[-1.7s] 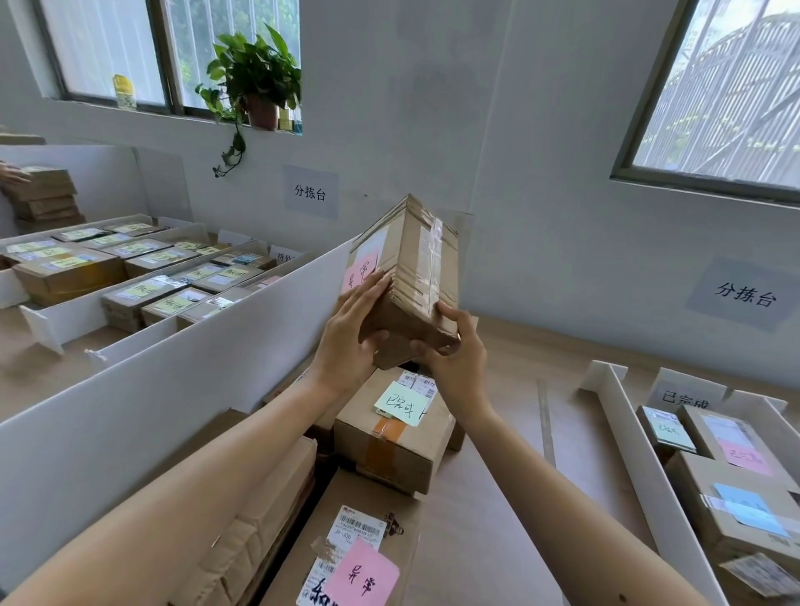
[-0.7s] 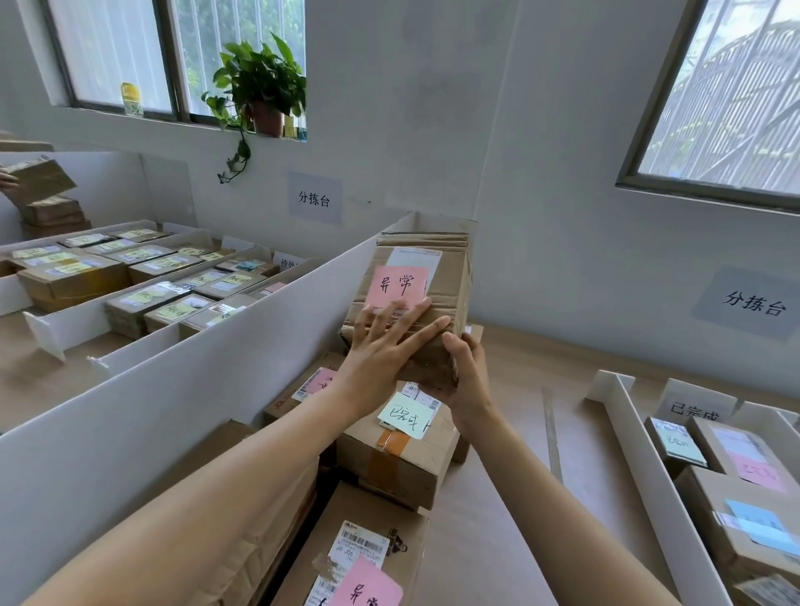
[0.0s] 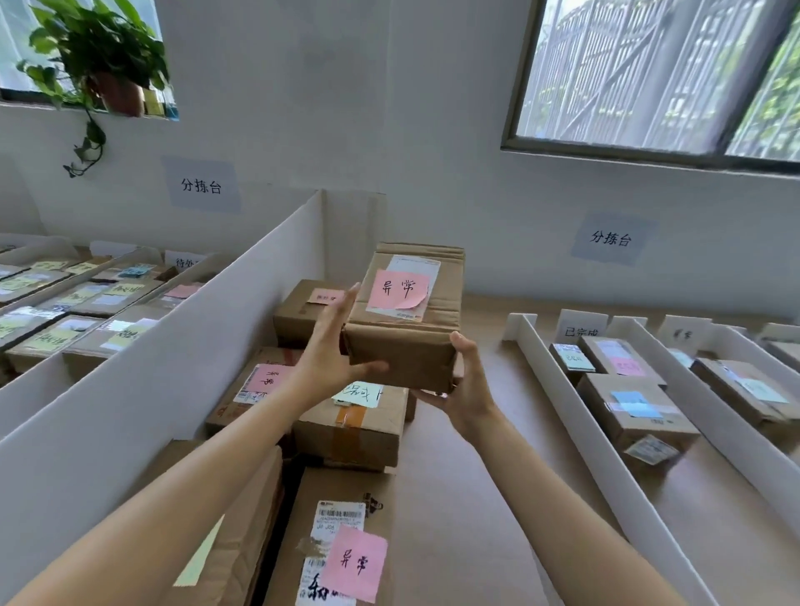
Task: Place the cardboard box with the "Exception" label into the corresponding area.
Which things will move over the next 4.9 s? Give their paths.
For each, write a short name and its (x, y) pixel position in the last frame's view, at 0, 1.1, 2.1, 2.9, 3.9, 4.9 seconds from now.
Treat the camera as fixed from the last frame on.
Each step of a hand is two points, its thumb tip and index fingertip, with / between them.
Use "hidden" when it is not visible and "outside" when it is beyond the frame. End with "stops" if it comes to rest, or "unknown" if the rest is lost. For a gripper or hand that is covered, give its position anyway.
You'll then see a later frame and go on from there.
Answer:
cardboard box with pink Exception (异常) note: (405, 315) outside outside outside outside (762, 376)
left hand: (389, 361)/(362, 281) outside outside outside outside (781, 388)/(770, 384)
right hand: (447, 335)/(435, 334) outside outside outside outside outside

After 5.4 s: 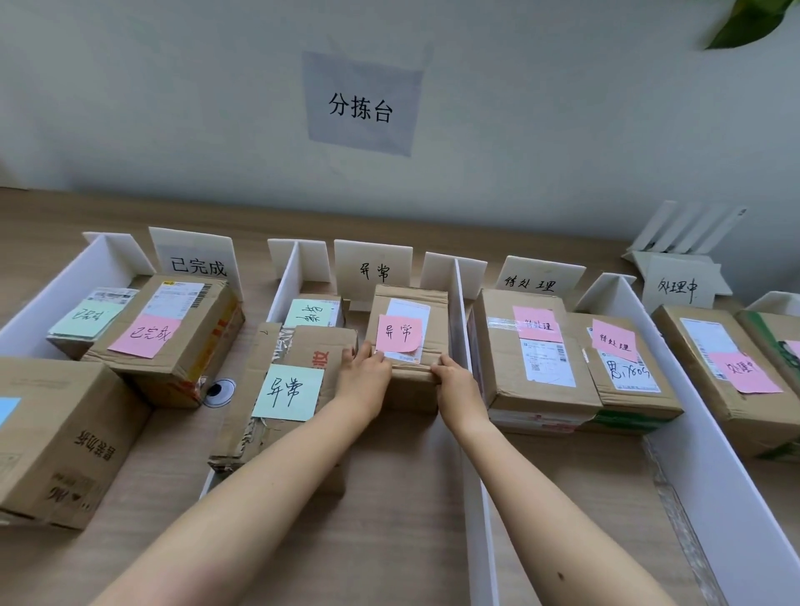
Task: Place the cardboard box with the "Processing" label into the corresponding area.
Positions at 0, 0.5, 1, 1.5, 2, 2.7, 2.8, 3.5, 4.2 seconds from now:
left hand: (369, 374)/(385, 356) (347, 352)/(341, 313) outside unknown
right hand: (449, 382)/(433, 366) (434, 376)/(430, 344) (179, 389)/(198, 342) outside unknown

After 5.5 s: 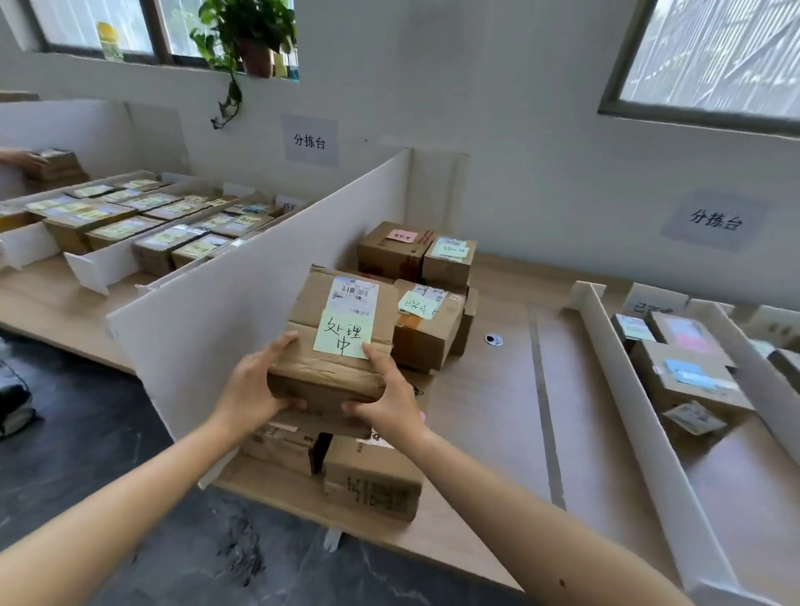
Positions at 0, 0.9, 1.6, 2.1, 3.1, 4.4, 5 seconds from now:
cardboard box with green Processing (处理中) note: (336, 346) (762, 432) outside outside outside outside outside
left hand: (308, 405)/(294, 333) (777, 538)/(758, 429) outside outside outside outside outside
right hand: (345, 408)/(363, 345) outside outside outside unknown

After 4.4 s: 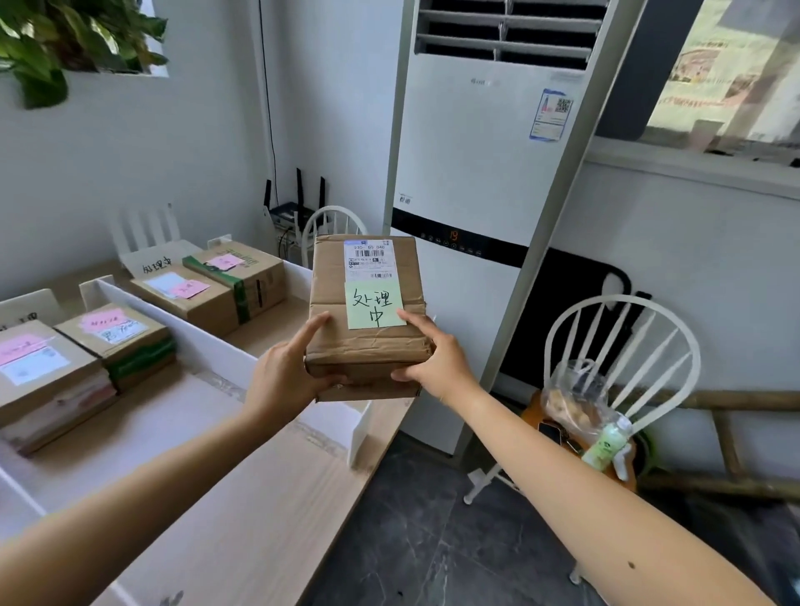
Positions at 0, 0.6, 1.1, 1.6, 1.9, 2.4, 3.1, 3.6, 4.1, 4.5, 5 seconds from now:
cardboard box with green Processing (处理中) note: (366, 315) (350, 296) (345, 284) (337, 289) (321, 314) (306, 348) (284, 357) (264, 356) (248, 354) (242, 351) (239, 343)
left hand: (343, 376)/(325, 311) (326, 339)/(312, 285) (340, 317)/(322, 271) (361, 310)/(334, 272) (352, 323)/(321, 291) (332, 343)/(300, 323) (309, 350)/(283, 337) (291, 352)/(266, 345) (272, 340)/(247, 328) (262, 338)/(240, 329) (258, 327)/(234, 319)
right hand: (393, 379)/(398, 314) (369, 338)/(372, 284) (381, 312)/(376, 266) (392, 298)/(375, 261) (380, 307)/(357, 278) (356, 326)/(331, 305) (335, 337)/(310, 322) (318, 335)/(294, 322) (300, 335)/(278, 321) (291, 333)/(268, 319) (288, 324)/(269, 307)

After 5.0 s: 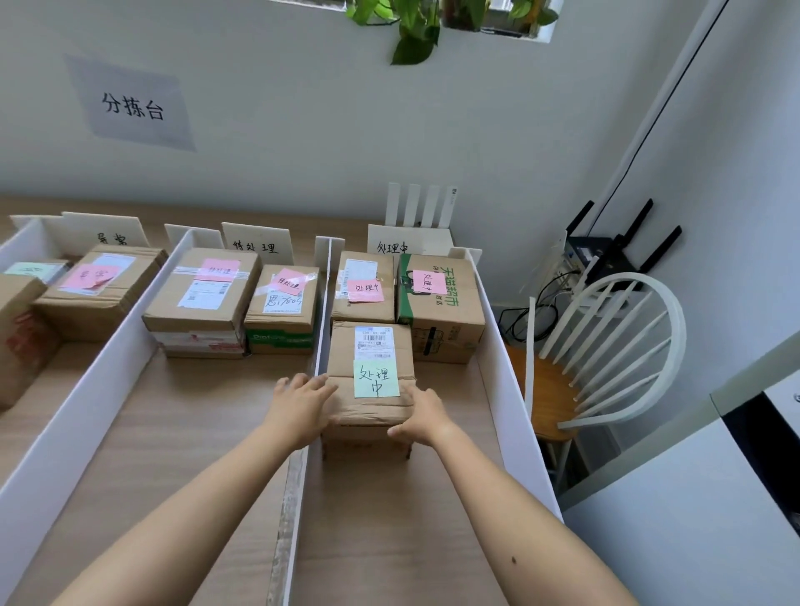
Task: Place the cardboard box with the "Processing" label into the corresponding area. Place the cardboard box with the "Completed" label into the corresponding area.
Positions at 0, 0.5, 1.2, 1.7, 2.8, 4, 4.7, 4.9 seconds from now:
left hand: (344, 410)/(339, 375) (250, 514)/(212, 450) unknown
right hand: (390, 431)/(402, 384) (368, 479)/(381, 444) outside unknown

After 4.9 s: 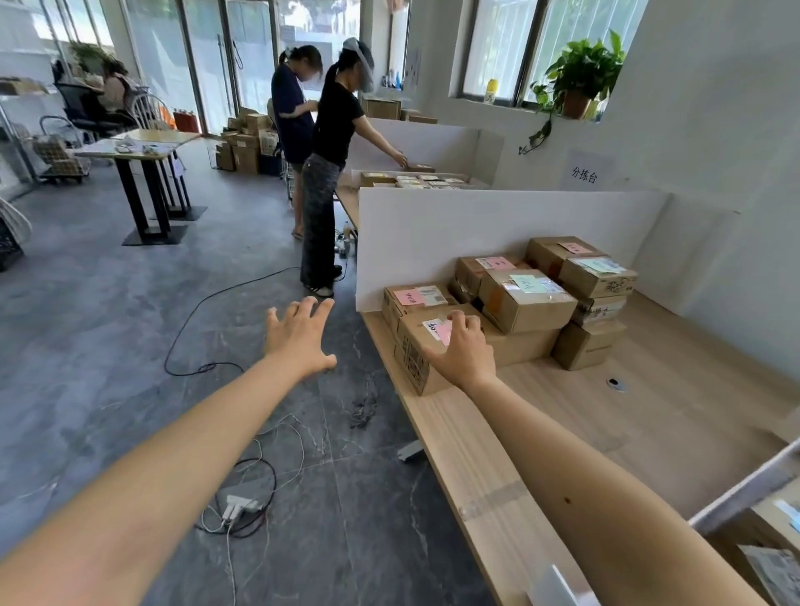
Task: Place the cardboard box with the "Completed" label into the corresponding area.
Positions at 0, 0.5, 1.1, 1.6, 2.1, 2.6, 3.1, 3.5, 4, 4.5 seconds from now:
orange-taped cardboard box with green Completed (已完成) note: (528, 300) (528, 300) (528, 300) (528, 300) (520, 297) (521, 296) (532, 298) (561, 319) (631, 375) (741, 446)
left hand: (338, 354)/(328, 294) (379, 293)/(376, 251) (446, 299)/(455, 264) (468, 292)/(480, 258) (491, 289)/(509, 261) (489, 294)/(506, 270) (493, 290)/(511, 268) (513, 313)/(532, 287) (554, 367)/(581, 334) (628, 420)/(670, 381)
right hand: (424, 344)/(451, 319) (456, 301)/(471, 271) (513, 305)/(532, 285) (522, 296)/(540, 280) (520, 296)/(552, 289) (508, 293)/(535, 293) (526, 300)/(553, 304) (553, 331)/(589, 327) (611, 403)/(669, 395) (708, 486)/outside

